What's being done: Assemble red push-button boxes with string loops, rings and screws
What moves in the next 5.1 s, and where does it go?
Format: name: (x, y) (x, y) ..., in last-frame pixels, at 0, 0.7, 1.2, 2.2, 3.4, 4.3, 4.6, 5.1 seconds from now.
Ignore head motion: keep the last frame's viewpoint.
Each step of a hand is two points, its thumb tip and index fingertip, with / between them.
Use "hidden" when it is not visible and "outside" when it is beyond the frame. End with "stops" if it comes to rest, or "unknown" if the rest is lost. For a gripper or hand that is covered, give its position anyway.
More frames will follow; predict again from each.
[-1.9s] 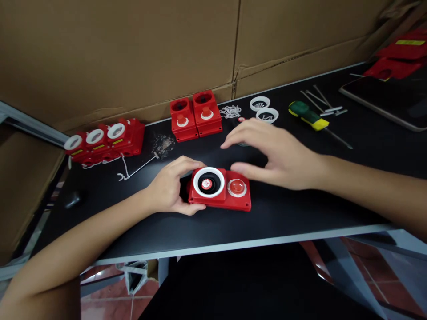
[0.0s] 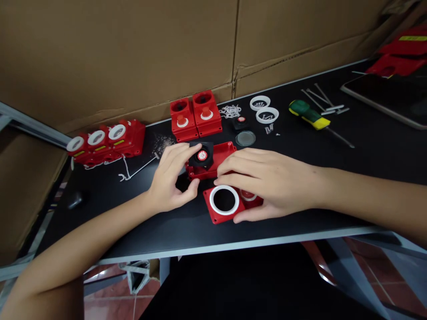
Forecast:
red box base with switch: (215, 161) (217, 162) (217, 161) (210, 153) stops
black square insert with red button: (202, 156) (244, 109) (243, 119) stops
white plastic ring: (224, 200) (224, 197) (224, 197) (221, 191) stops
left hand: (197, 179)/(202, 148) (204, 194)/(208, 148) (206, 194)/(213, 154) (222, 216)/(216, 181) (225, 214)/(222, 181) stops
right hand: (229, 216)/(219, 186) (245, 105)/(245, 101) (244, 113)/(244, 112) (232, 209)/(240, 184) (216, 209)/(231, 184) (218, 209)/(232, 186) (220, 210)/(230, 186) (224, 211)/(230, 186)

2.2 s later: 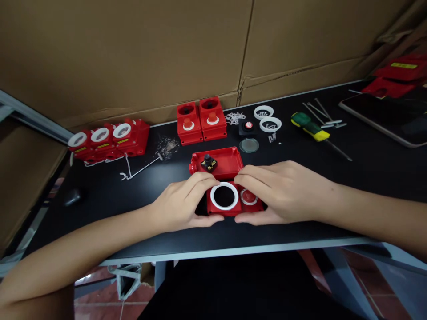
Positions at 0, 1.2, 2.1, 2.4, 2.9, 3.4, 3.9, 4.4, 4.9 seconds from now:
right hand: (235, 214)/(243, 189) (218, 213)/(233, 189) (222, 213)/(235, 191) (223, 214)/(233, 191) (227, 215)/(233, 191) (230, 212)/(236, 194) (236, 185)/(242, 192) (222, 226)/(229, 189) (225, 212)/(235, 192)

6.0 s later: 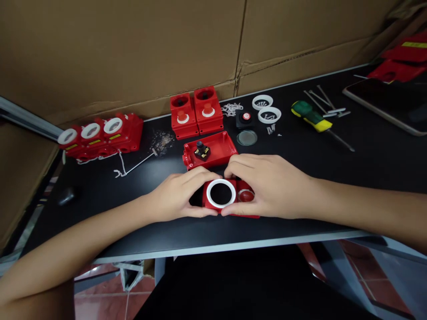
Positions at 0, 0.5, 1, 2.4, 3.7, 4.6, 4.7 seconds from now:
white plastic ring: (221, 193) (221, 193) (221, 194) (221, 192) (220, 191) (213, 188) (215, 187)
right hand: (218, 216)/(231, 186) (226, 205)/(235, 188) (229, 181)/(232, 185) (233, 184)/(230, 184) (222, 198)/(225, 179) (217, 201)/(217, 180) (219, 199)/(216, 182)

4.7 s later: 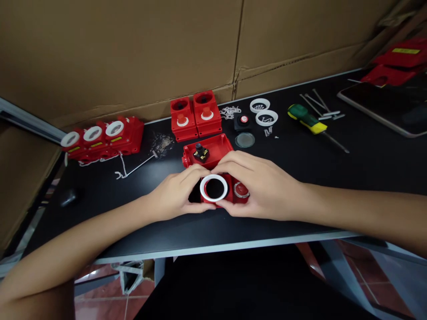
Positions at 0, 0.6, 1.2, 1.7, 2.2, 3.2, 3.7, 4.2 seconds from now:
red box lid with round opening: (229, 190) (228, 191) (228, 190) (228, 189) (228, 190) (219, 173) (207, 149) (206, 151)
red box base with switch: (208, 152) (208, 152) (208, 152) (208, 152) (208, 152) (208, 152) (208, 152) (207, 163)
white plastic ring: (213, 188) (281, 133) (275, 132) (272, 131) (267, 132) (280, 129) stops
left hand: (217, 210)/(212, 180) (212, 207)/(218, 175) (212, 205)/(218, 178) (211, 202)/(217, 178) (210, 201)/(221, 176) (201, 189)/(198, 159) (196, 170)/(186, 137) (198, 170)/(189, 139)
right hand: (217, 199)/(215, 183) (287, 141)/(277, 127) (279, 139)/(274, 128) (274, 139)/(271, 130) (270, 139)/(267, 133) (266, 123)/(271, 120) (252, 142)/(253, 144) (244, 160)/(233, 160)

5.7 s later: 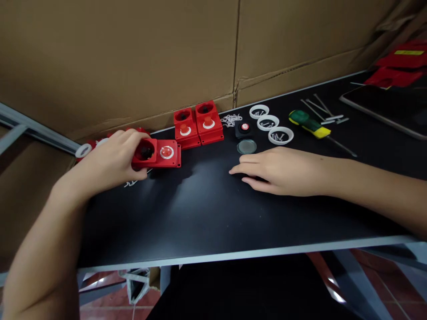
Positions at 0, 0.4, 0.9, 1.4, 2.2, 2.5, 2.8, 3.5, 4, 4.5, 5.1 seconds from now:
red box lid with round opening: (157, 152) (162, 148) (154, 147) (165, 146) (167, 131) (168, 130) (167, 126) (163, 130) stops
red box base with switch: (159, 163) (168, 158) (171, 155) (173, 158) (170, 147) (172, 145) (174, 144) (167, 146) stops
red push-button box with white ring and yellow label: (126, 143) (126, 143) (126, 143) (126, 143) (126, 143) (126, 143) (126, 143) (126, 143) (126, 143) (126, 143) (124, 155)
white pull string with T-handle: (132, 182) (132, 182) (132, 182) (132, 182) (132, 182) (132, 182) (132, 182) (132, 182) (132, 182) (132, 182) (196, 211)
left hand: (143, 167)/(148, 144) (151, 159)/(156, 129) (153, 161)/(155, 138) (167, 162)/(162, 139) (163, 149)/(165, 129) (167, 152)/(163, 128) (179, 163)/(188, 150) (173, 161)/(176, 147) (167, 160)/(173, 157) (133, 166)/(134, 165) (197, 206)/(198, 209)
right hand: (243, 179)/(231, 176) (245, 179)/(230, 175) (245, 179)/(231, 175) (245, 181)/(231, 176) (247, 180)/(231, 175) (245, 175)/(233, 172) (239, 159)/(228, 154) (222, 158)/(213, 145) (222, 162)/(212, 149) (247, 158)/(240, 164) (231, 191)/(227, 191)

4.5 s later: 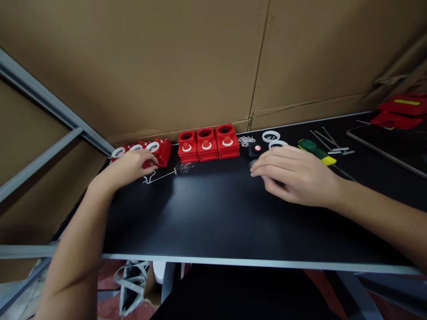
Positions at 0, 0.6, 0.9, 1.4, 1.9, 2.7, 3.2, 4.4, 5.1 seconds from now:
red push-button box with white ring and yellow label: (159, 152) (164, 158) (166, 167) (175, 171) (184, 171) stops
white pull string with T-handle: (160, 177) (212, 212) (236, 217) (234, 203) (229, 205) (230, 202) (233, 199) (228, 198) (226, 202)
left hand: (157, 169)/(157, 168) (210, 211)/(210, 215) (234, 218)/(234, 217) (221, 202)/(222, 202) (227, 208)/(225, 211) (238, 192)/(227, 194) (232, 208)/(234, 206) (236, 206)/(231, 203) (239, 210)/(228, 198)
right hand: (260, 173)/(253, 177) (243, 201)/(239, 201) (235, 220)/(243, 215) (254, 208)/(267, 210) (238, 206)/(239, 208) (233, 196)/(237, 202) (239, 196)/(237, 198) (238, 200)/(239, 203) (238, 204)/(237, 207)

